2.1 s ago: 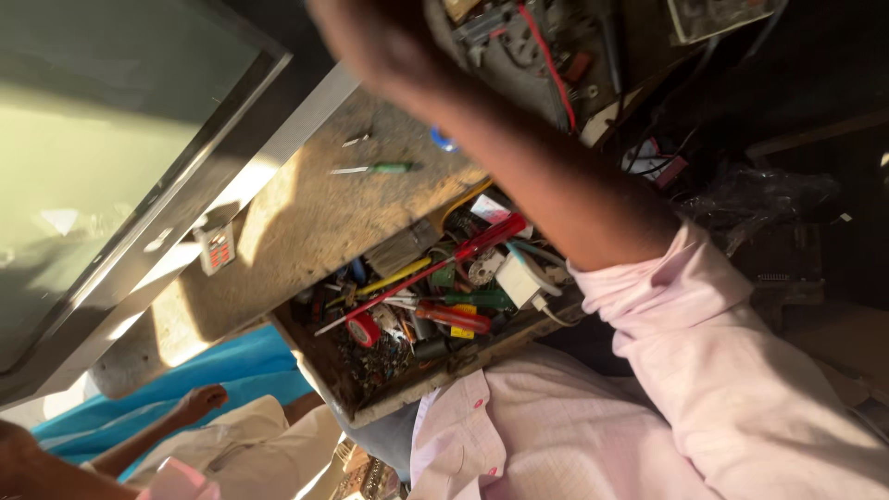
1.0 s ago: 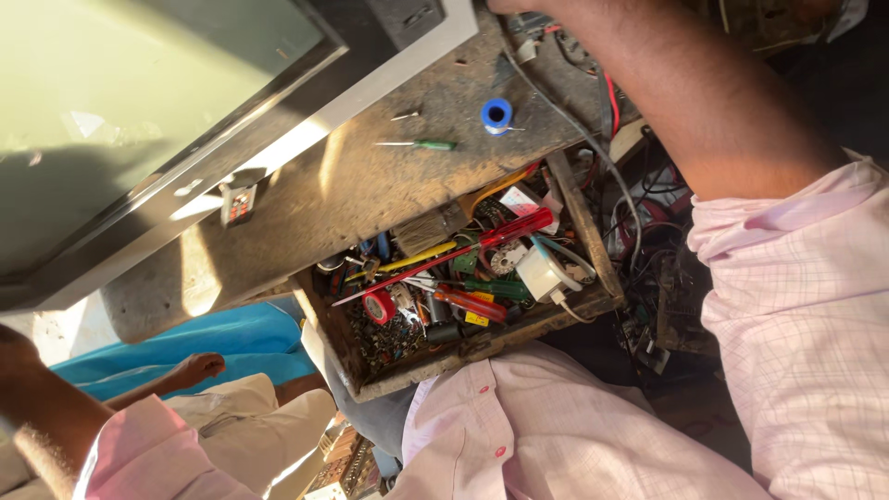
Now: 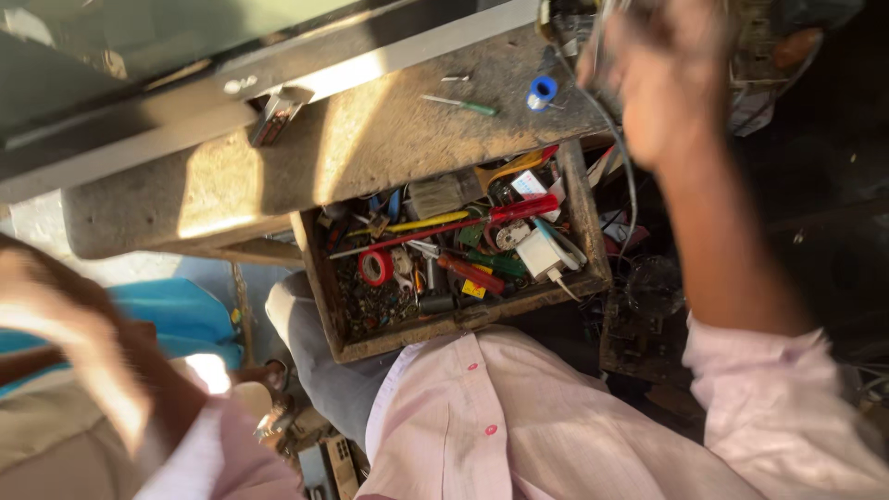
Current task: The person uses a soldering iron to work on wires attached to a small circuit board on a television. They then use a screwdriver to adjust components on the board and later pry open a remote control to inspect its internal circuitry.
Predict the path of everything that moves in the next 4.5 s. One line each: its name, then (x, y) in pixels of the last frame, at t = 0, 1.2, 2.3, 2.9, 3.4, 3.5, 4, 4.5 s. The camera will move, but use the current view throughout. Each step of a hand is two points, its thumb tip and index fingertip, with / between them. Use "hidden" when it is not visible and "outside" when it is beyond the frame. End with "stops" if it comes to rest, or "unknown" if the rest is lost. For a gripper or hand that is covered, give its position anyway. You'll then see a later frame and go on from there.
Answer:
small remote control with red and white buttons: (275, 118) (419, 231) (423, 244) (416, 248) (413, 248) (409, 250) (402, 252) (403, 244)
right hand: (600, 34)/outside (428, 231)/(413, 216) (416, 255)/(418, 254) (415, 252)/(408, 224) (403, 263)/(403, 252) (397, 268)/(398, 259) (382, 280)/(374, 269) (380, 274)/(372, 256)

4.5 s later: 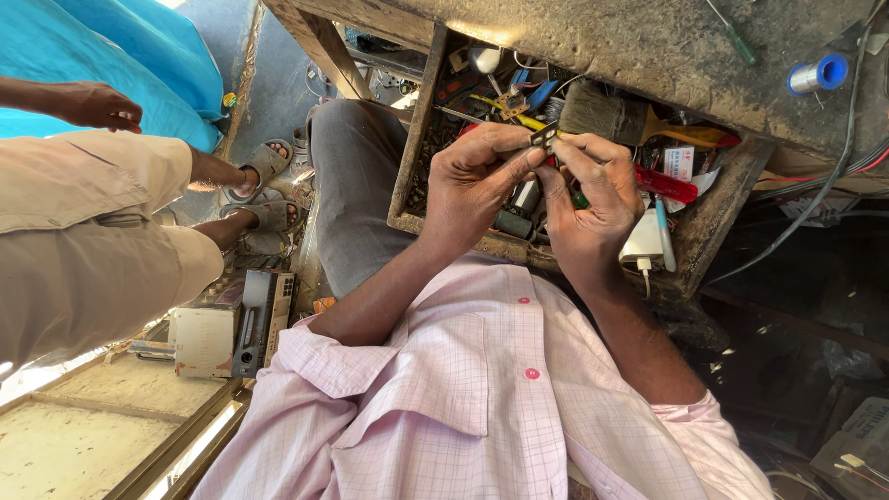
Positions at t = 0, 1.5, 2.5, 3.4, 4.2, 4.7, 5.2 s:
small remote control with red and white buttons: (545, 144) (543, 151) (546, 150) (546, 150) (561, 178) (554, 182) (550, 182)
left hand: (535, 157)/(541, 141) (529, 156)/(545, 146) (526, 154)/(543, 150) (538, 164)/(545, 145) (537, 164)/(550, 165) (528, 166)/(537, 170) (525, 166)/(537, 168)
right hand: (536, 167)/(553, 143) (540, 169)/(544, 145) (544, 166)/(548, 146) (545, 167)/(549, 146) (560, 176)/(574, 147) (551, 178)/(564, 150) (547, 181)/(556, 151)

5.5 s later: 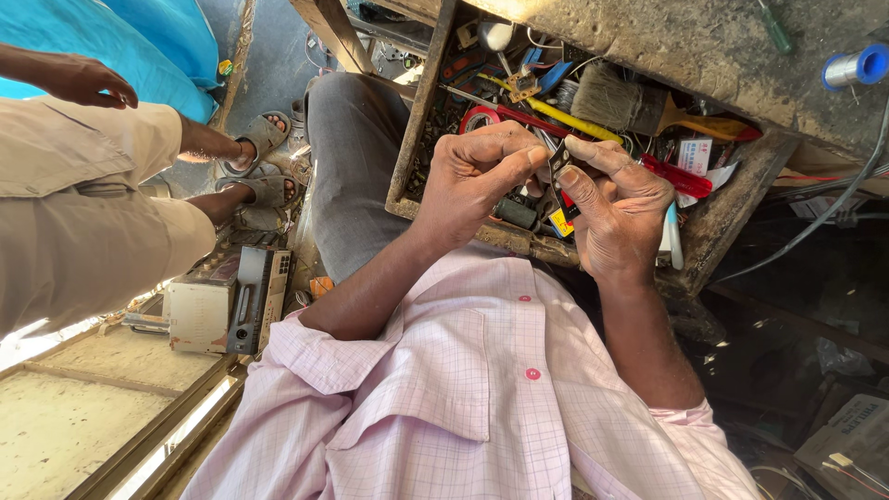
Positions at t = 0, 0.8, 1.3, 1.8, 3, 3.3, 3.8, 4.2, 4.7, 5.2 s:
small remote control with red and white buttons: (563, 178) (568, 160) (547, 152) (546, 156) (491, 94) (495, 97) (511, 114) stops
small green-handled screwdriver: (768, 17) (768, 17) (769, 11) (706, 142) (642, 148) (635, 159) (618, 175) stops
left hand: (536, 156)/(548, 168) (550, 167)/(556, 162) (532, 142)/(539, 129) (552, 176)/(558, 135) (511, 111)/(469, 21) (514, 115)/(479, 29) (526, 132)/(517, 66) stops
right hand: (561, 175)/(575, 144) (559, 170)/(572, 141) (759, 42)/(789, 26) (721, 133)/(734, 130) (615, 139)/(641, 132) (591, 142)/(640, 138) (583, 153)/(613, 154) stops

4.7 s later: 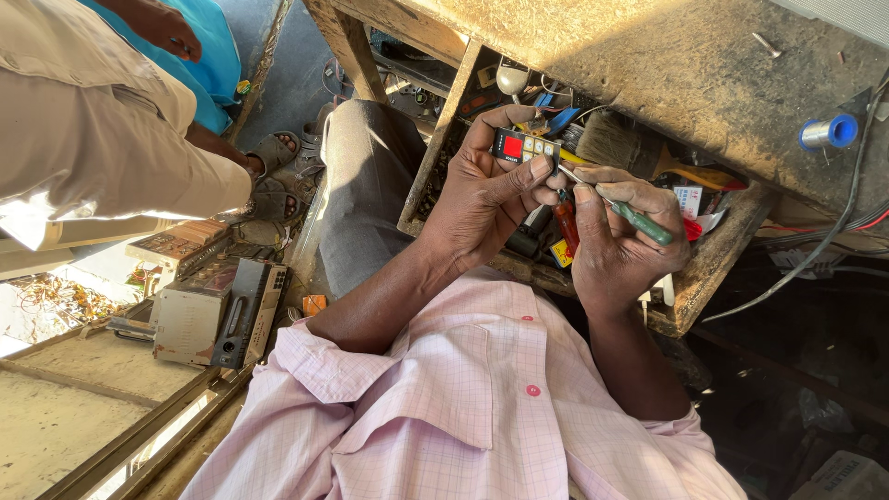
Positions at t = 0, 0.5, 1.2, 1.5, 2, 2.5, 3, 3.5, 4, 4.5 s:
small green-handled screwdriver: (615, 204) (618, 205) (613, 202) (614, 202) (613, 202) (618, 203) (652, 199) (632, 208) stops
left hand: (539, 164)/(534, 111) (540, 164)/(535, 113) (537, 164)/(528, 115) (537, 164)/(528, 115) (536, 164)/(528, 115) (540, 166)/(533, 118) (555, 178)/(530, 96) stops
right hand: (589, 185)/(612, 186) (589, 185)/(613, 186) (586, 185)/(607, 184) (588, 184)/(608, 186) (585, 184)/(605, 186) (589, 183)/(610, 185) (616, 182)/(632, 186) (603, 190)/(626, 191) (607, 196)/(637, 197) (607, 198)/(635, 200)

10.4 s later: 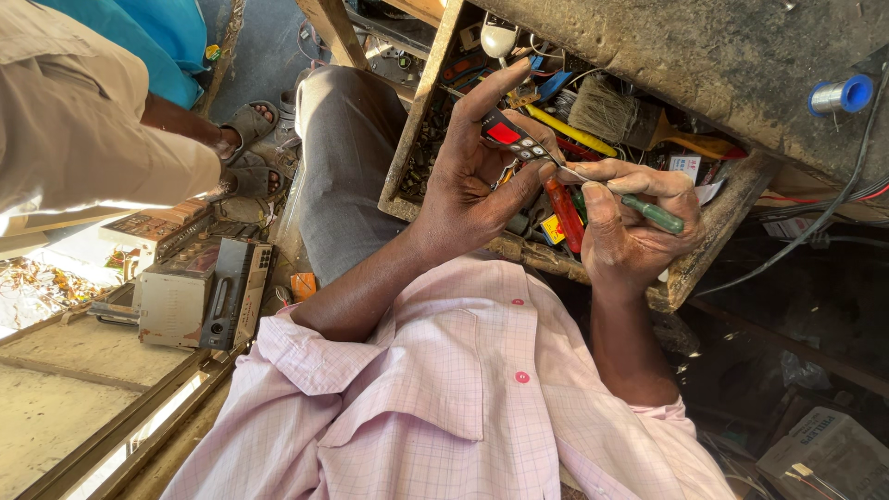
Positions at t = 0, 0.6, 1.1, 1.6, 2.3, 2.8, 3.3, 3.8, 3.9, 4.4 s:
small green-handled screwdriver: (622, 197) (660, 186) (603, 192) (607, 202) (617, 200) (632, 201) (693, 188) (652, 215) (652, 216) (645, 213)
left hand: (547, 172)/(512, 77) (547, 171)/(527, 85) (551, 173)/(532, 99) (545, 169)/(526, 118) (550, 170)/(507, 81) (555, 171)/(488, 57) (558, 178)/(455, 41) (558, 174)/(473, 43) (557, 174)/(475, 45) (558, 177)/(490, 53)
right hand: (594, 186)/(628, 182) (628, 178)/(641, 168) (582, 170)/(584, 175) (574, 166)/(577, 171) (582, 168)/(587, 163) (592, 173)/(612, 161) (672, 183)/(665, 174) (610, 197)/(644, 195) stops

